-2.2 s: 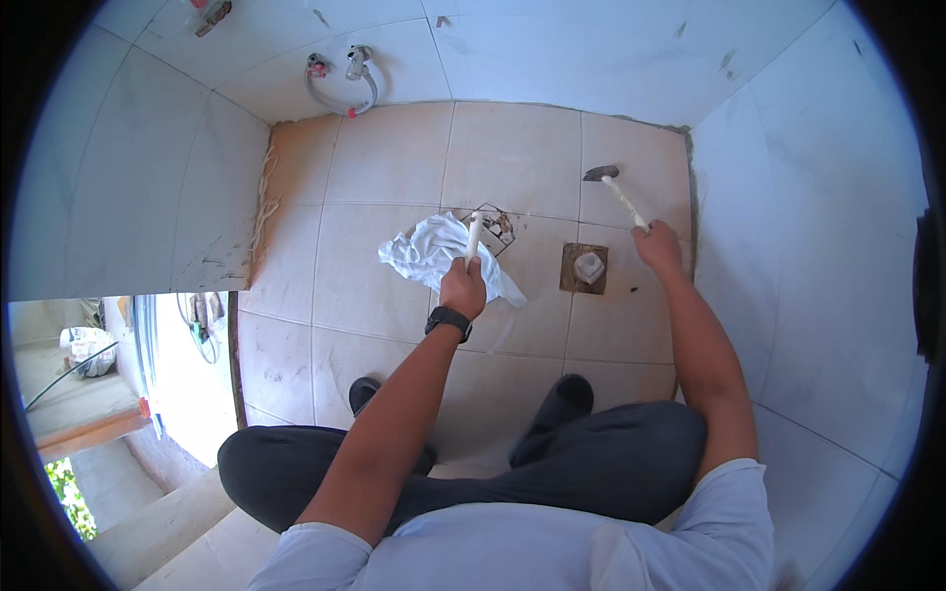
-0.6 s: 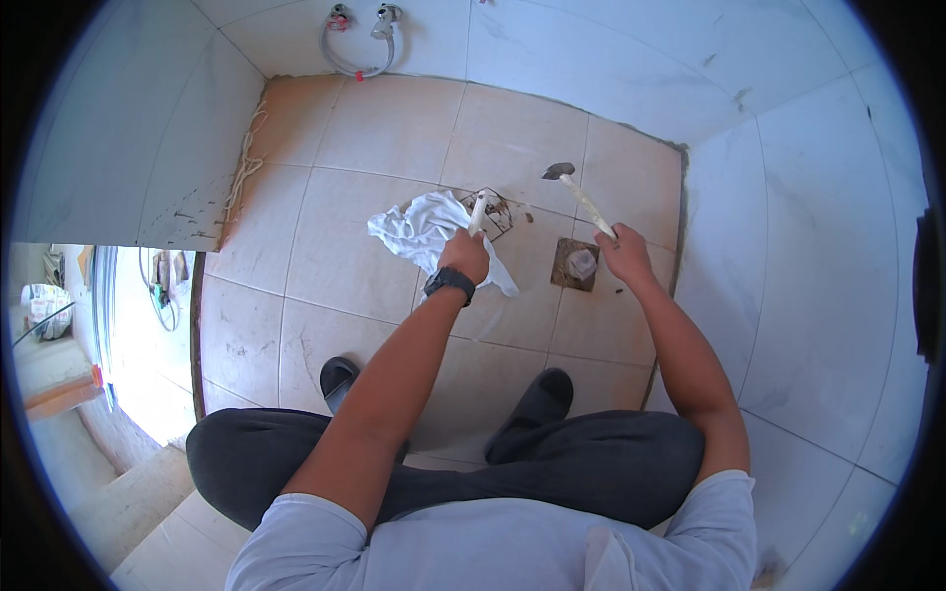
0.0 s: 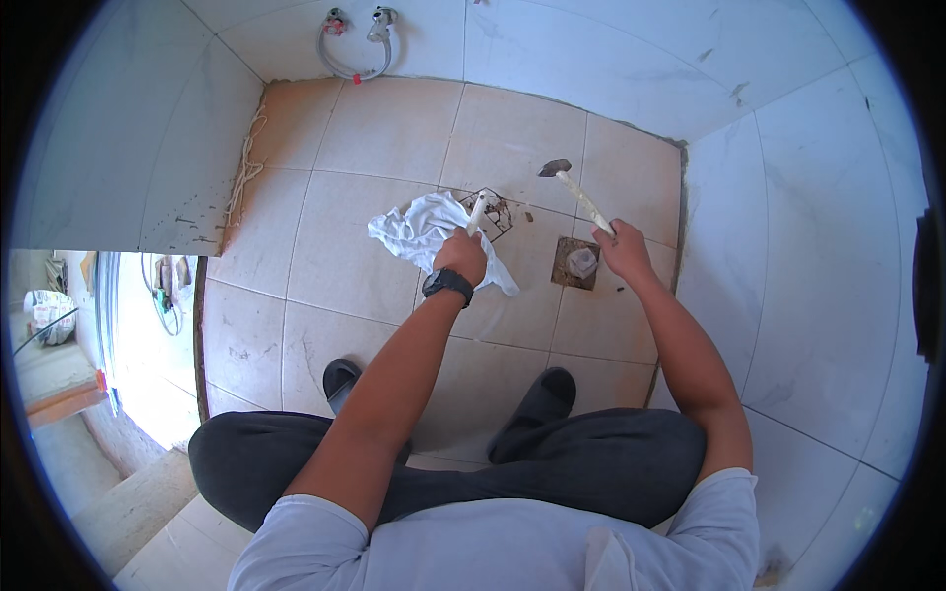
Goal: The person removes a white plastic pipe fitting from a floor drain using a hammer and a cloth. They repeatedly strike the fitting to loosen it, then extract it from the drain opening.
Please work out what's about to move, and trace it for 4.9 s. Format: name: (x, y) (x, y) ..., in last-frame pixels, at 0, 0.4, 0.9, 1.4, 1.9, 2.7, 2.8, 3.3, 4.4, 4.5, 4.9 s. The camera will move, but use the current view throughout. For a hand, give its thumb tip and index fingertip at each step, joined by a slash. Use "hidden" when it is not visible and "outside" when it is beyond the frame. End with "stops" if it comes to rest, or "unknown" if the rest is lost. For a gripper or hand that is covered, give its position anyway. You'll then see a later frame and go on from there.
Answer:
hammer with pale handle: (576, 191) (578, 193) (573, 191) (570, 189) (573, 188) (571, 185) (572, 184) (561, 191) (483, 192) (476, 182) (490, 198)
short white plastic pipe: (475, 220) (477, 218) (482, 214) (474, 218) (468, 215) (494, 240) (486, 223) stops
left hand: (477, 234)/(465, 243) (481, 229)/(466, 239) (486, 222)/(479, 246) (478, 231)/(464, 240) (474, 224)/(462, 244) (494, 235)/(501, 252) (491, 232)/(491, 248) (498, 242)/(488, 256) stops
right hand: (595, 230)/(610, 238) (594, 230)/(610, 238) (591, 229)/(608, 238) (589, 227)/(606, 236) (589, 226)/(606, 235) (587, 221)/(605, 231) (587, 218)/(605, 230) (581, 227)/(599, 235) (516, 203)/(542, 205) (514, 205)/(538, 208) (518, 211)/(544, 214)

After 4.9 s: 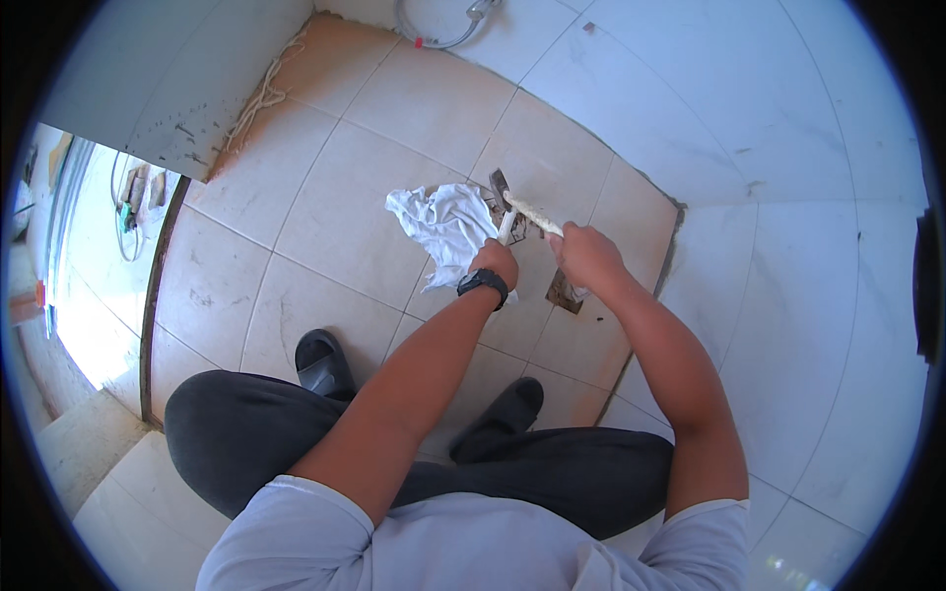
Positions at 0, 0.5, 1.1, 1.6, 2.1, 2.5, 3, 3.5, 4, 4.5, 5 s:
hammer with pale handle: (526, 210) (521, 187) (525, 201) (519, 188) (554, 205) (578, 211) (564, 209) (537, 217) (521, 193) (565, 206) (572, 210)
right hand: (552, 231)/(570, 239) (547, 226)/(564, 233) (550, 232)/(568, 243) (543, 228)/(560, 240) (575, 237)/(589, 256) (589, 243)/(598, 266) (579, 239)/(590, 259) (560, 244)/(575, 253) (548, 239)/(559, 250) (578, 235)/(587, 260) (582, 237)/(589, 262)

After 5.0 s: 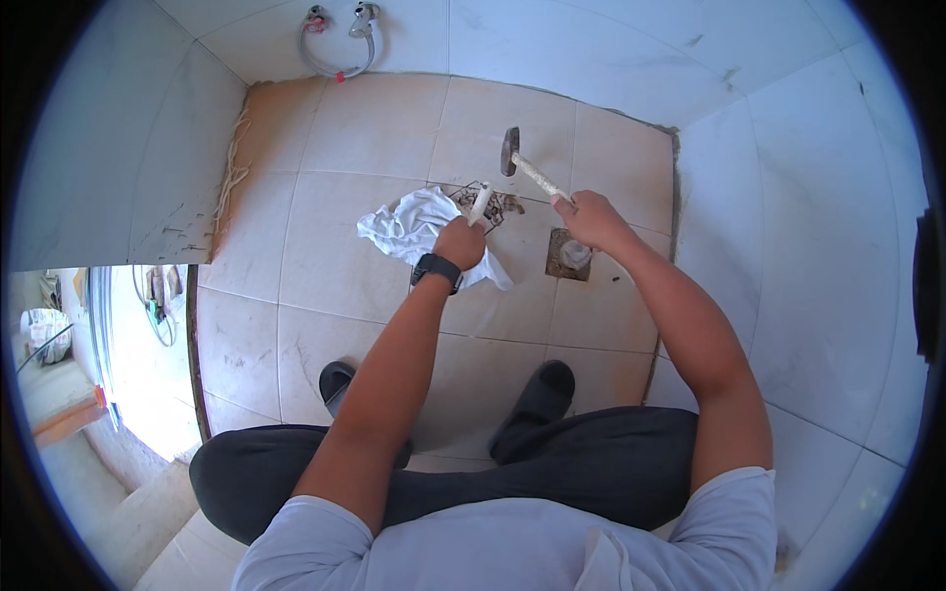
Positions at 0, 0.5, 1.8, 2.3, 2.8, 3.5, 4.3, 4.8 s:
hammer with pale handle: (535, 174) (510, 140) (492, 169) (497, 180) (574, 163) (619, 257) hidden hidden
short white plastic pipe: (477, 211) (474, 210) (480, 203) (479, 204) (486, 237) (490, 249) hidden hidden
left hand: (480, 222)/(465, 233) (477, 223)/(461, 233) (482, 214)/(468, 223) (481, 214)/(466, 224) (498, 250)/(486, 261) (515, 281)/(494, 281) (145, 579)/(162, 582) unknown
right hand: (553, 199)/(575, 222) (536, 178)/(557, 197) (515, 183)/(537, 193) (517, 196)/(540, 208) (591, 188)/(608, 206) (627, 295)/(643, 273) unknown

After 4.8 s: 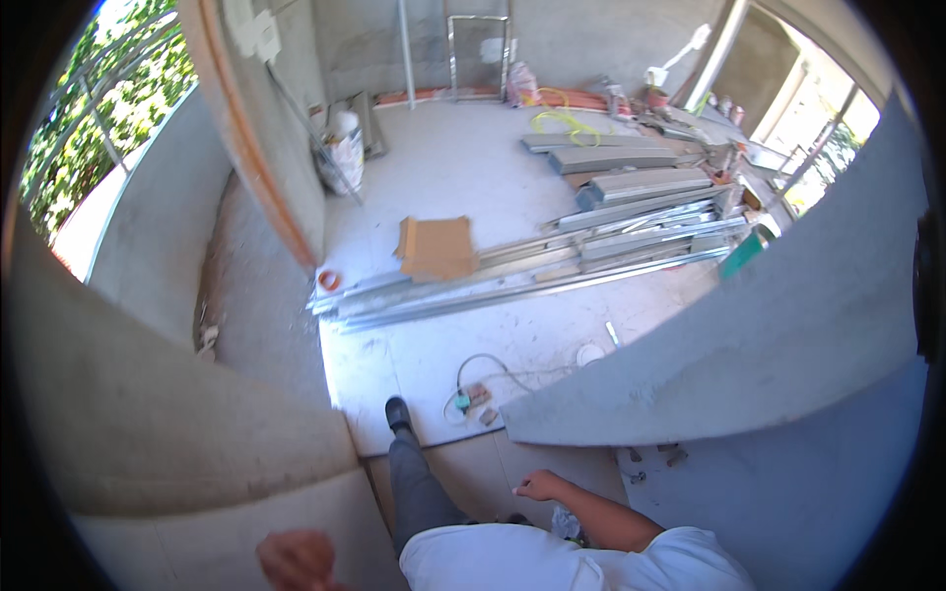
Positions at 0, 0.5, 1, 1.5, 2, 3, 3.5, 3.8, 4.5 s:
left hand: outside/(324, 587) (152, 170)/(158, 167) outside (607, 17)/(597, 16) (714, 59)/(711, 59) (832, 169)/(830, 171) (865, 224)/(864, 226) (880, 257)/(880, 256) (900, 330)/(900, 327)
right hand: (513, 492)/(524, 489) (476, 333)/(484, 345) (533, 323)/(536, 337) (594, 296)/(593, 313) (666, 278)/(660, 289) (728, 335)/(722, 337) (770, 356)/(764, 357) (784, 380)/(779, 381) (814, 421)/(810, 420)

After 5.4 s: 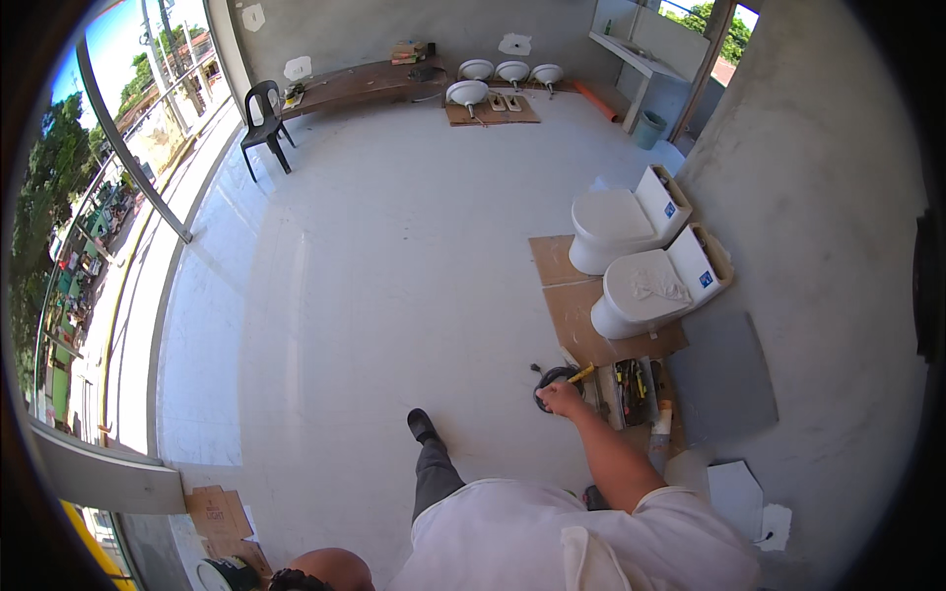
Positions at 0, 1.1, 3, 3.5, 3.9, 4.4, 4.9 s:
right hand: (540, 393)/(546, 400) (510, 201)/(513, 211) (637, 114)/(633, 119) (679, 133)/(677, 138) (691, 137)/(688, 140) (712, 149)/(710, 151) (722, 130)/(723, 135)

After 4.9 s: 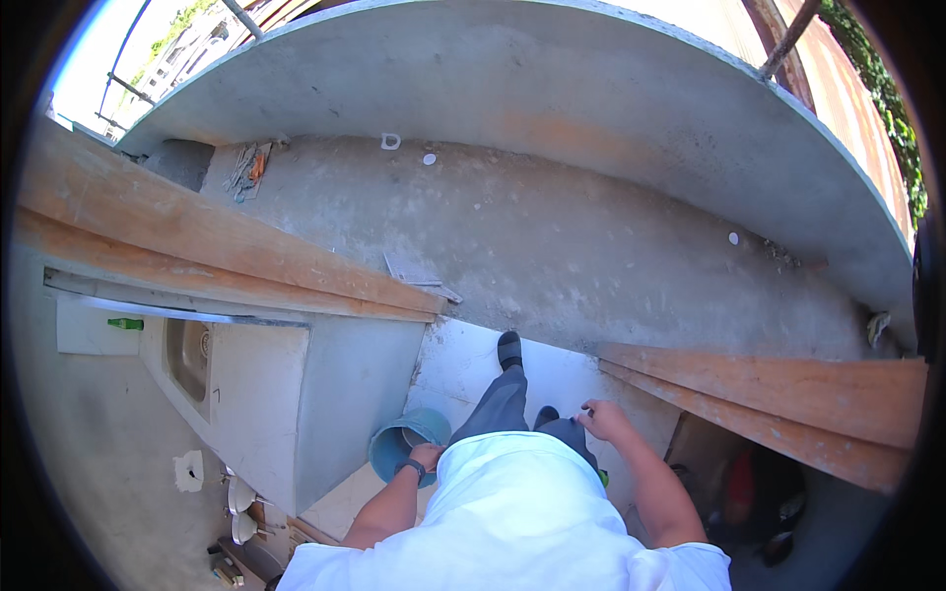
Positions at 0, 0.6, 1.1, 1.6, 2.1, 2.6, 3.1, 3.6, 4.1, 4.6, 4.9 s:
left hand: (446, 444)/(448, 450) (439, 378)/(440, 384) (440, 344)/(434, 360) (434, 371)/(431, 379) (450, 298)/(447, 303) (467, 313)/(463, 315) (482, 247)/(476, 246) (625, 175)/(617, 181) (770, 199)/(761, 194) (808, 237)/(801, 233) (834, 257)/(827, 253)
right hand: (580, 415)/(587, 408) (567, 376)/(571, 377) (584, 364)/(587, 370) (568, 341)/(573, 351) (593, 366)/(598, 374) (612, 344)/(616, 352) (650, 305)/(644, 310) (703, 271)/(695, 277) (753, 336)/(745, 337) (822, 350)/(817, 354) (859, 348)/(855, 349)

